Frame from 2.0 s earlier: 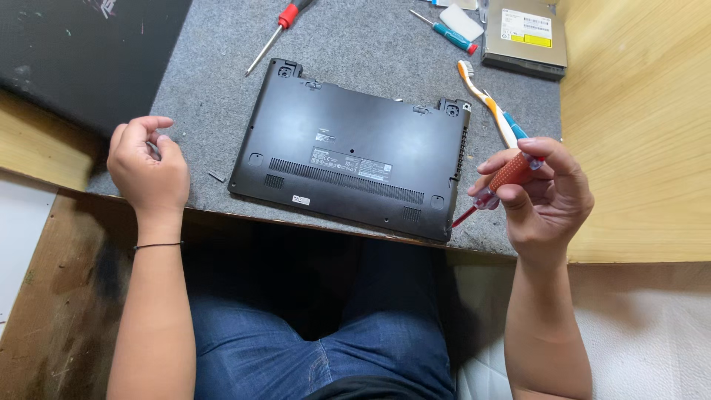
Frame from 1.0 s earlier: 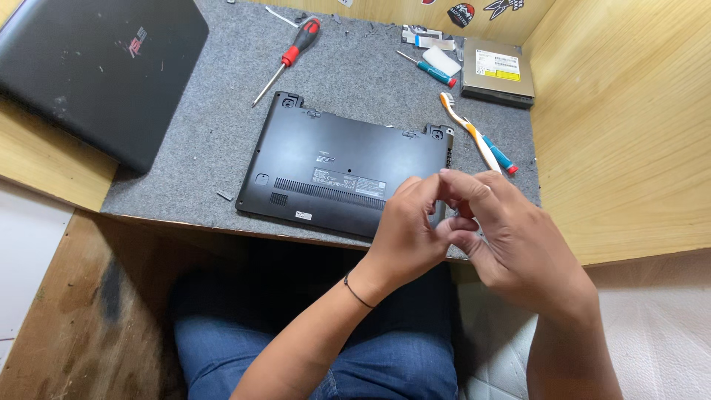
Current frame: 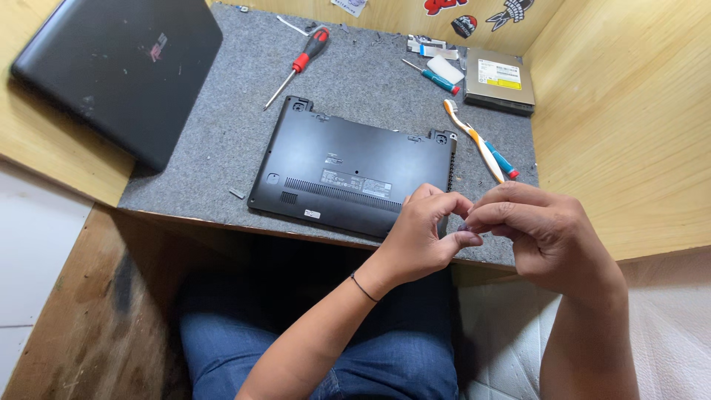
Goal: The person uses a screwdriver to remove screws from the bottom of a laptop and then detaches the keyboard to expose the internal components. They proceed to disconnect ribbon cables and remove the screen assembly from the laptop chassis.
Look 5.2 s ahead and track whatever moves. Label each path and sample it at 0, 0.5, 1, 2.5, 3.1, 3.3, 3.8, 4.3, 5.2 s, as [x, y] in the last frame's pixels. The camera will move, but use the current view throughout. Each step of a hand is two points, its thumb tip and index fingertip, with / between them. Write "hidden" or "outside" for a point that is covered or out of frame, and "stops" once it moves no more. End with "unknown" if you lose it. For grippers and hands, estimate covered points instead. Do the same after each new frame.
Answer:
red translucent-handled screwdriver: [467, 226] [460, 197] [465, 165] [274, 185] [274, 200] [284, 196] [290, 195] [295, 195] [304, 206]
left hand: [480, 241]/[474, 220] [381, 240]/[373, 199] [371, 280]/[383, 274] [291, 239]/[294, 205] [313, 190]/[306, 181] [328, 204]/[313, 185] [326, 200]/[312, 192] [331, 204]/[310, 176] [322, 207]/[305, 170]
right hand: [492, 214]/[471, 232] [452, 208]/[481, 154] [461, 158]/[524, 128] [308, 184]/[282, 161] [309, 187]/[305, 189] [314, 182]/[330, 178] [319, 190]/[328, 186] [329, 175]/[346, 174] [325, 202]/[306, 196]

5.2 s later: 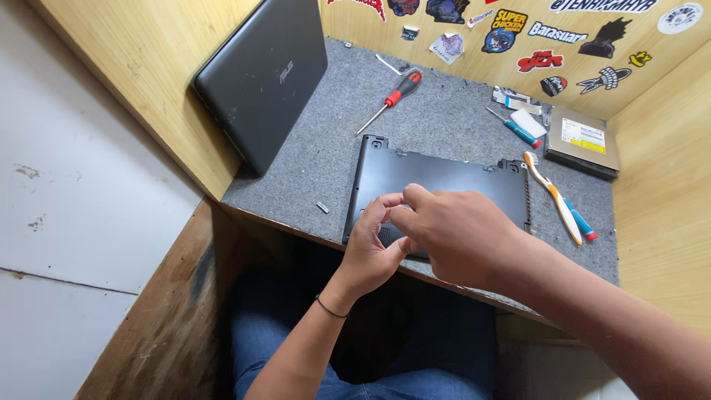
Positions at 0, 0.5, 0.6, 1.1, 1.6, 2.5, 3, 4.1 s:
red translucent-handled screwdriver: [418, 236] [420, 242] [421, 243] [587, 100] [618, 125] [601, 122] [608, 130] [608, 130]
black laptop with empty battery bay: [438, 206] [438, 206] [438, 206] [438, 206] [440, 206] [436, 208] [442, 203] [439, 116]
left hand: [421, 239]/[412, 202] [295, 280]/[298, 269] [276, 276]/[280, 266] [333, 320]/[338, 313] [481, 211]/[487, 154] [489, 172]/[463, 154] [502, 167]/[474, 152] [472, 104]/[471, 68]
right hand: [425, 235]/[408, 226] [433, 237]/[444, 228] [431, 237]/[445, 230] [597, 105]/[591, 112] [635, 139]/[632, 132] [591, 145]/[592, 134] [526, 153]/[520, 146] [585, 135]/[583, 127]

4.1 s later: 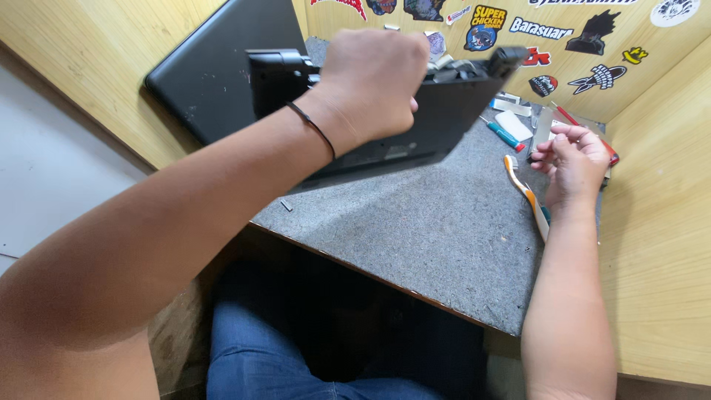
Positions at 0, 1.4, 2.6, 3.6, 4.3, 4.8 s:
black laptop with empty battery bay: [383, 117] [247, 85] [231, 68] stops
white and orange toothbrush: [530, 198] [530, 198] [499, 158] [447, 150] [441, 128] [446, 124]
left hand: [409, 104]/[405, 68] [228, 10]/outside [416, 130]/[415, 128] [434, 160]/[447, 143] [414, 116]/[415, 108] [412, 115]/[415, 105]
right hand: [557, 138]/[554, 129] [539, 157]/[533, 150] [488, 168]/[495, 154] [457, 160]/[455, 130] [467, 150]/[464, 136] [487, 141]/[482, 140]

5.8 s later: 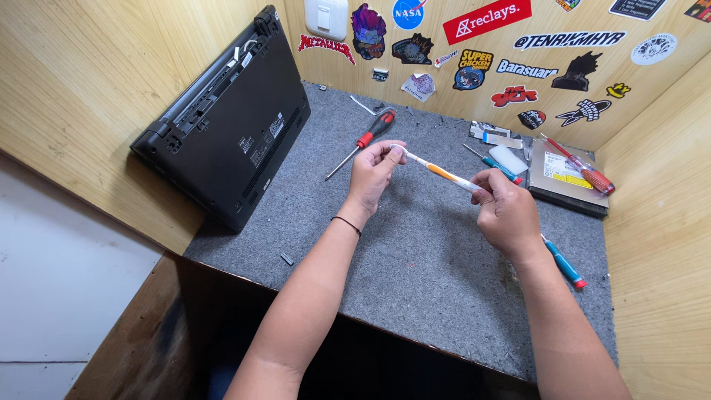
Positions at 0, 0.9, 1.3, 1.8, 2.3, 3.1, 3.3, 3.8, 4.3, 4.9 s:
white and orange toothbrush: [439, 171] [447, 169] [450, 167] [451, 164] [454, 167] [458, 169] [459, 169] [459, 170] [461, 173] [436, 152]
left hand: [401, 147]/[405, 143] [409, 154]/[409, 141] [409, 156]/[411, 144] [413, 158]/[415, 148] [417, 167]/[421, 155] [421, 172]/[422, 161] [422, 172]/[422, 158] [421, 172]/[421, 158] [422, 170]/[421, 162] [408, 160]/[400, 153]
right hand: [477, 187]/[472, 184] [495, 178]/[488, 173] [501, 174]/[491, 176] [511, 173]/[495, 181] [516, 172]/[498, 178] [521, 170]/[504, 177] [522, 171]/[504, 177] [521, 170]/[503, 176] [525, 170]/[506, 173] [524, 190]/[528, 178]

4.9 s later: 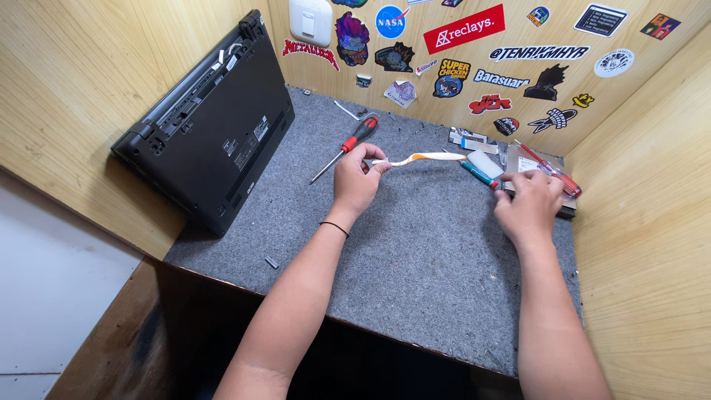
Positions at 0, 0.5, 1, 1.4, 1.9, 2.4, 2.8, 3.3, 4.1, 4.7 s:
white and orange toothbrush: [418, 157] [398, 146] [398, 151] [400, 152] [400, 155] [399, 156] [399, 157] [415, 160] stops
small teal screwdriver with red cap: [474, 170] [475, 172] [481, 179] [507, 171] [506, 171] [493, 181] stops
ASUS laptop with dark lid and silver keyboard deck: hidden hidden hidden hidden hidden [107, 290] [188, 289] [428, 277] [433, 270] [437, 272]
left hand: [391, 164]/[383, 158] [384, 159]/[374, 155] [386, 167]/[387, 157] [381, 172]/[386, 163] [382, 174]/[386, 167] [381, 171]/[387, 169] [381, 174]/[388, 173] [349, 133]/[401, 143] [378, 166]/[381, 168] [367, 149]/[371, 166]
right hand: [499, 193]/[502, 182] [485, 197]/[483, 195] [501, 191]/[497, 179] [529, 173]/[527, 172] [521, 179]/[524, 179] [336, 328]/[302, 279] [333, 317]/[305, 267] [572, 332]/[563, 297] [556, 316]/[543, 289] [584, 315]/[558, 284]

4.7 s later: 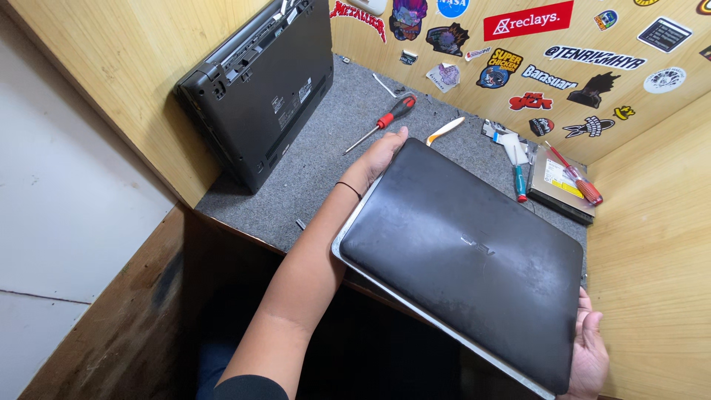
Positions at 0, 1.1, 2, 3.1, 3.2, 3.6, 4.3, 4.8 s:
small teal screwdriver with red cap: [621, 219] [621, 219] [621, 219] [628, 251] [626, 252] [649, 280] [644, 257] [668, 251]
ASUS laptop with dark lid and silver keyboard deck: [464, 256] [449, 273] [455, 282] [464, 281] [469, 280] [472, 264] [471, 235] [454, 213]
left hand: [406, 126]/[406, 144] [373, 167]/[365, 168] [378, 297]/[385, 242] [434, 355]/[445, 331] [455, 334]/[466, 311] [519, 169]/[535, 162] [438, 103]/[451, 31] [385, 124]/[397, 100]
right hand: [599, 313]/[574, 283] [551, 321]/[559, 284] [575, 296]/[581, 272] [555, 239]/[539, 230] [555, 241]/[543, 228] [550, 233]/[546, 233] [549, 235]/[550, 221] [557, 236]/[553, 224]

